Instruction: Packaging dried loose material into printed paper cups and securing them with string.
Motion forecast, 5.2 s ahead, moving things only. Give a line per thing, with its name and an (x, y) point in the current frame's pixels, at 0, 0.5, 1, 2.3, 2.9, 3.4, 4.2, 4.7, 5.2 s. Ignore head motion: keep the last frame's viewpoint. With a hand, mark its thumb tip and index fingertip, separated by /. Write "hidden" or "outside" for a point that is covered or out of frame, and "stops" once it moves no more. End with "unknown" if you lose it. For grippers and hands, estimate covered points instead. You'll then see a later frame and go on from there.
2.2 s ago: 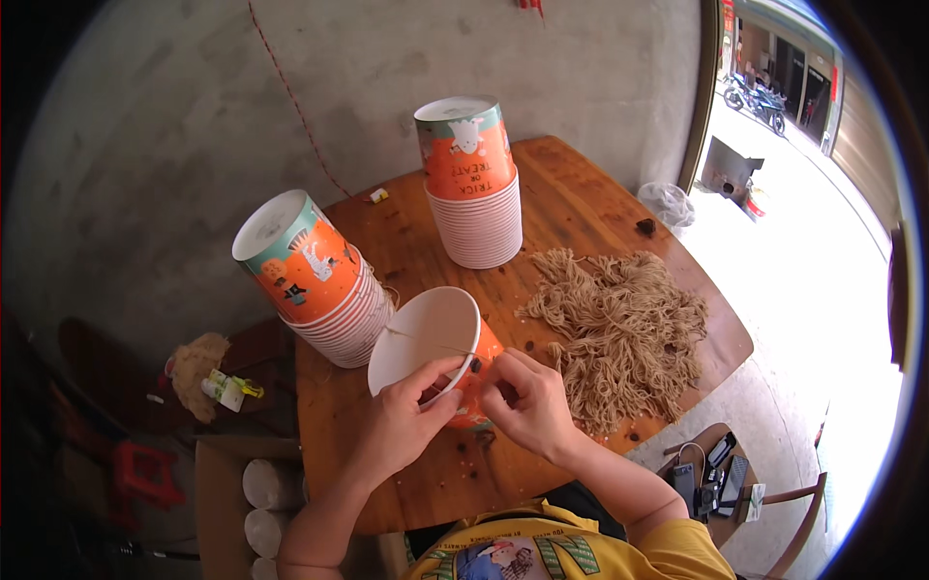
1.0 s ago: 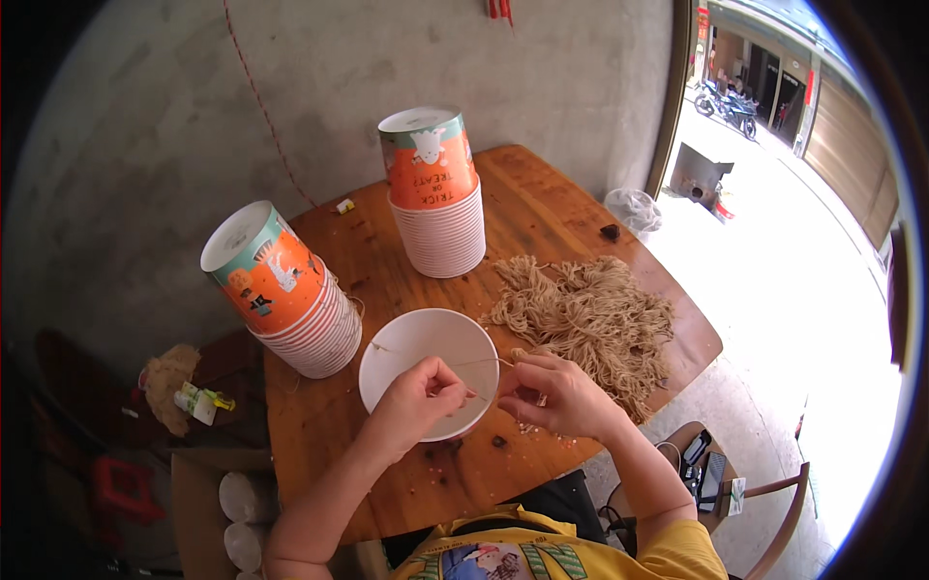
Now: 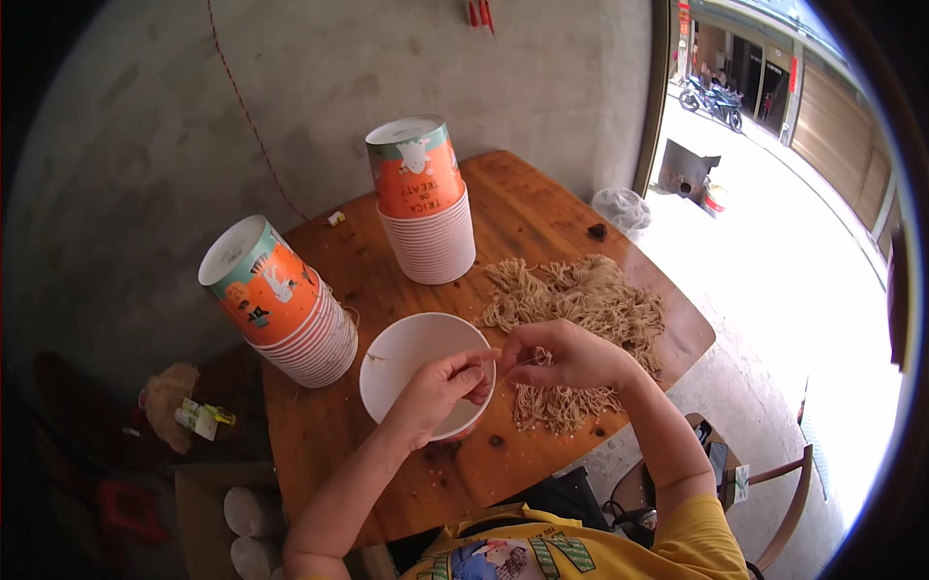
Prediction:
piece of tan twine: (467, 360) (461, 364) (475, 358) (450, 364) stops
left hand: (483, 365)/(491, 370) (488, 367)/(491, 369) (488, 372)/(494, 371) (476, 373)/(478, 370) (481, 368)/(485, 375) (484, 367)/(489, 374) (485, 383)/(485, 373) (480, 391)/(473, 367) (483, 396)/(475, 377)
right hand: (515, 380)/(510, 370) (494, 369)/(489, 360) (482, 346)/(485, 335) (502, 390)/(500, 372) (500, 376)/(483, 360) (496, 395)/(504, 384) (506, 373)/(505, 367) (496, 395)/(495, 381) (497, 404)/(498, 388)

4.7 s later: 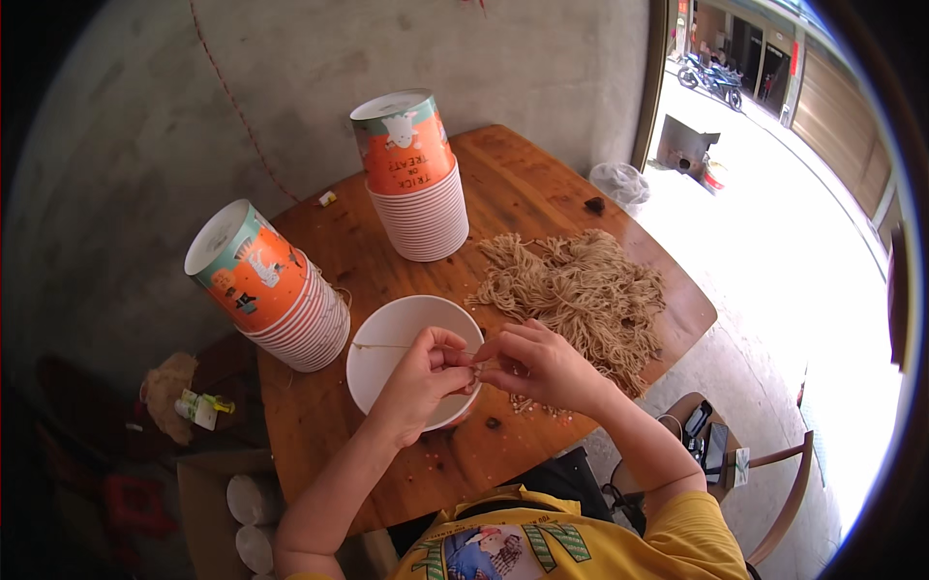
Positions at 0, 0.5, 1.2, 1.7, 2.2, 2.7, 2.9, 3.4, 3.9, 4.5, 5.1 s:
left hand: (472, 373)/(464, 348) (475, 377)/(466, 359) (464, 383)/(467, 372) (471, 381)/(469, 376) (473, 381)/(467, 373) (473, 374)/(468, 342) (473, 375)/(470, 343) (474, 368)/(463, 342) (473, 375)/(467, 348) (473, 374)/(467, 349) (472, 382)/(467, 361)
right hand: (488, 377)/(487, 362) (489, 387)/(490, 370) (479, 385)/(488, 377) (484, 389)/(492, 381) (485, 385)/(492, 379) (490, 381)/(494, 373) (490, 376)/(493, 364) (501, 386)/(487, 372) (488, 370)/(490, 373) stops

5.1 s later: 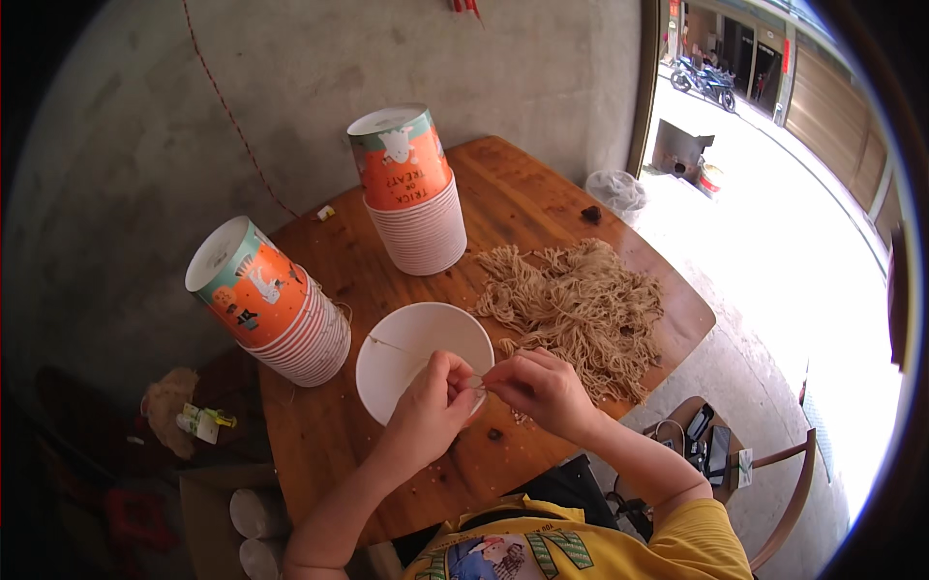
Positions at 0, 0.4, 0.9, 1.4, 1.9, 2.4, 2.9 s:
piece of tan twine: (438, 362) (438, 362) (437, 360) (440, 357) (467, 393) (426, 385) (436, 369)
left hand: (474, 394)/(469, 373) (466, 392)/(464, 384) (464, 389)/(461, 382) (459, 391)/(455, 385) (459, 428)/(449, 419) (428, 404)/(414, 400) (438, 423)/(426, 415)
right hand: (497, 387)/(495, 379) (497, 391)/(496, 383) (489, 401)/(488, 381) (498, 398)/(499, 393) (481, 382)/(477, 370) (440, 396)/(441, 389) (452, 358)/(452, 350)

